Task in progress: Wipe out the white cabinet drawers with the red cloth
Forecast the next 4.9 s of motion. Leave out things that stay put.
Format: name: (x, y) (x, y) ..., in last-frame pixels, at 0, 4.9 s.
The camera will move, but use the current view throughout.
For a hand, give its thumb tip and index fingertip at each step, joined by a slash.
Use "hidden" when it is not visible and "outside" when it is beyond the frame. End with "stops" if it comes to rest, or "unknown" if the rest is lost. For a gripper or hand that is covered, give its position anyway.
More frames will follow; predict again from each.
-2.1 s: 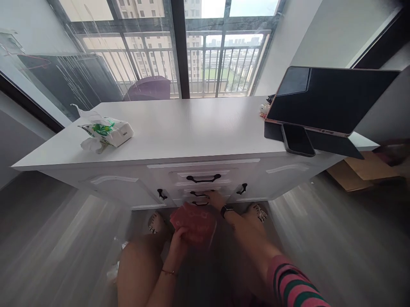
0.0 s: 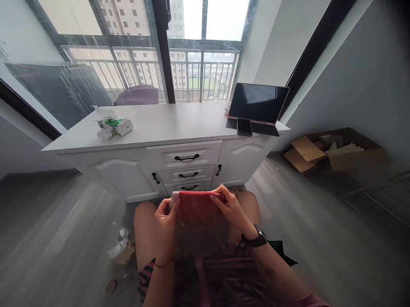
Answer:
white top drawer with black handle: (186, 155) (189, 184)
right hand: (212, 195)/(214, 199) (192, 201)/(188, 196)

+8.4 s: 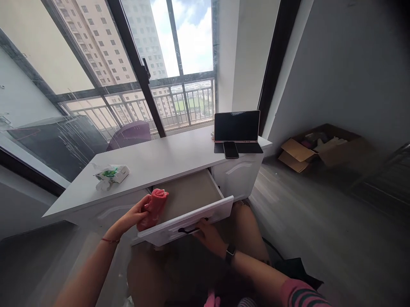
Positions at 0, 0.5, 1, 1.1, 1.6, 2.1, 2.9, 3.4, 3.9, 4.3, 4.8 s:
red cloth: (153, 209) (145, 227) (186, 204) (191, 201) (217, 204) (199, 209) (166, 219) (202, 204) (162, 220) (159, 232) (187, 240)
white top drawer with black handle: (186, 217) (186, 207) (188, 202) (188, 201) (188, 202) (187, 205) (186, 204) (185, 203) (186, 203) (187, 203) (186, 196)
left hand: (150, 214)/(156, 200) (160, 236)/(150, 224) (190, 217)/(185, 209) (195, 215)/(191, 206) (222, 212)/(227, 205) unknown
right hand: (195, 235)/(194, 231) (193, 223)/(192, 221) (220, 190)/(215, 187) (220, 190)/(215, 187) (225, 184)/(216, 186) (223, 186)/(217, 188) (221, 187)/(216, 190) (221, 188)/(216, 191) (217, 190)/(215, 190) (189, 219)/(185, 215) (185, 205)/(182, 204)

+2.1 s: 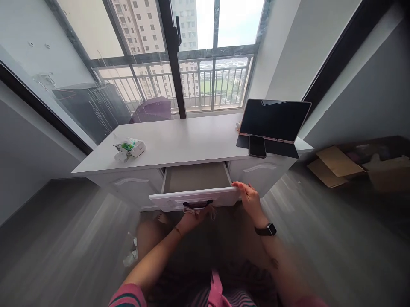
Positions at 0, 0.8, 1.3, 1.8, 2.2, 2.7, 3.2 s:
red cloth: (207, 201) (173, 202) (212, 197) (169, 202) (165, 211) (190, 225) (182, 236)
white top drawer with black handle: (196, 194) (196, 193) (194, 191) (195, 192) (196, 191) (196, 184) (195, 174)
right hand: (240, 185)/(232, 185) (237, 186)/(230, 187) (236, 186)/(230, 187) (233, 188)/(229, 187) (196, 208)/(192, 203) (194, 193)/(191, 191) (193, 178)/(192, 177)

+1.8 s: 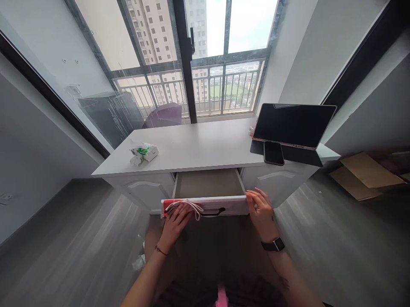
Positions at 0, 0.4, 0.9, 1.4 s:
red cloth: (181, 208) (176, 217) (201, 234) (193, 245)
white top drawer with black handle: (208, 200) (209, 198) (208, 190) (206, 179)
left hand: (184, 219)/(193, 212) (178, 224)/(182, 217) (197, 235)/(196, 227) (195, 238)/(193, 234)
right hand: (248, 197)/(244, 195) (208, 216)/(204, 211) (205, 199)/(202, 197) (205, 184)/(203, 183)

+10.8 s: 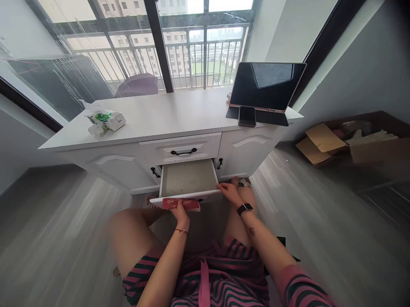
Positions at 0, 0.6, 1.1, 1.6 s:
red cloth: (180, 204) (214, 200) (189, 204) (164, 208)
left hand: (181, 199)/(175, 196) (218, 199)/(214, 195) unknown

